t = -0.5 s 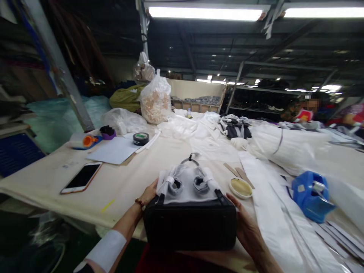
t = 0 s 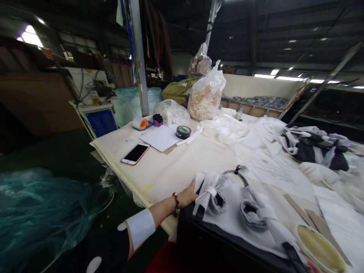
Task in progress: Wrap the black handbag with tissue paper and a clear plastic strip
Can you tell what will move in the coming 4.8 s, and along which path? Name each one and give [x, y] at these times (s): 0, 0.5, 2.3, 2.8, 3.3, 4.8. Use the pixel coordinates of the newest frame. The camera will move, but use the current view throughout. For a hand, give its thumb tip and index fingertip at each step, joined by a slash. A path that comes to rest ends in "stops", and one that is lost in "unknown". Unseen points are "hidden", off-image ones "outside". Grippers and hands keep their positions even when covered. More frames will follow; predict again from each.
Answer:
black handbag with white wrapping: [239, 227] [238, 224] [221, 204] [229, 212] [221, 211] [204, 189]
left hand: [203, 198]/[198, 178] [201, 196]/[195, 179] [186, 208]/[194, 204] [188, 205]/[191, 201] [187, 206]/[191, 201] [188, 209]/[190, 200]

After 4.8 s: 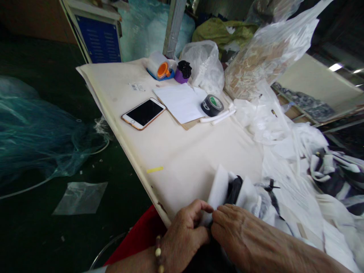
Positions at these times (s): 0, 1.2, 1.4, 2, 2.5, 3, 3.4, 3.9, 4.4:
black handbag with white wrapping: [250, 224] [268, 263] [272, 268] [277, 272] outside outside outside outside outside
left hand: [213, 236]/[214, 216] [226, 266]/[234, 261] [231, 271]/[237, 268] outside/[243, 257] outside/[245, 257] outside/[245, 265] outside [238, 260]/[237, 266] [231, 253]/[231, 268]
right hand: [223, 231]/[218, 239] outside outside [265, 271]/outside outside outside [264, 271]/outside [266, 264]/outside [254, 266]/outside

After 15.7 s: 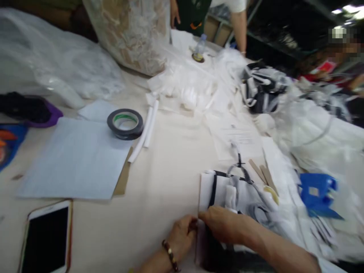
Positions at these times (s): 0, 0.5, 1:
black handbag with white wrapping: [239, 216] [237, 206] [232, 211]
left hand: [193, 233]/[200, 223] [225, 262]/[206, 229] [222, 259]/[209, 231]
right hand: [215, 224]/[205, 223] [222, 225]/[219, 234] [221, 238]/[221, 244]

